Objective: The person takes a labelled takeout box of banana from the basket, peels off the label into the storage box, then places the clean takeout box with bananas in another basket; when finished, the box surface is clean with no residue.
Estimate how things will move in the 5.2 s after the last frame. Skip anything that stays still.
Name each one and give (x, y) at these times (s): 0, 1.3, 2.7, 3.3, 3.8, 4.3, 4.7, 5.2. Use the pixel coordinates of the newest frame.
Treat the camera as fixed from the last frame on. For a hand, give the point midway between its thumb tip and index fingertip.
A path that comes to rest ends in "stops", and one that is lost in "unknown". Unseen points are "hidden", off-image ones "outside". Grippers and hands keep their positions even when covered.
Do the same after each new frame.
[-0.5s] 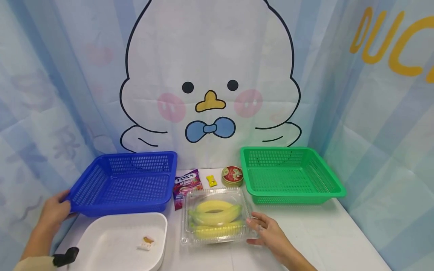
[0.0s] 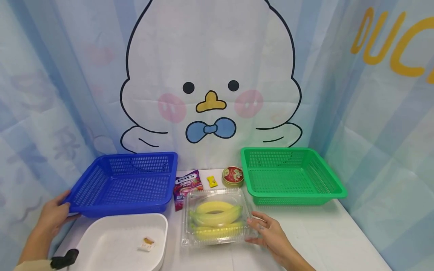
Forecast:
clear plastic takeout box with bananas: (216, 216) (213, 214) (192, 185) (176, 179) (161, 174) (146, 172) (139, 173) (135, 175)
right hand: (250, 215) (250, 213) (227, 186) (212, 179) (197, 175) (182, 171) (174, 172) (167, 173)

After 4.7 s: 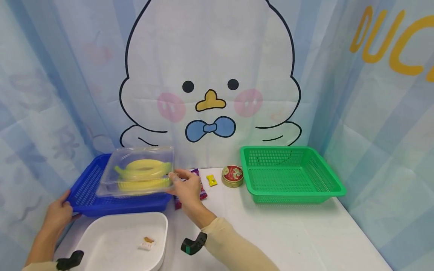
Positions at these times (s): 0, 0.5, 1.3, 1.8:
right hand: (174, 171) (166, 172) (159, 177) unknown

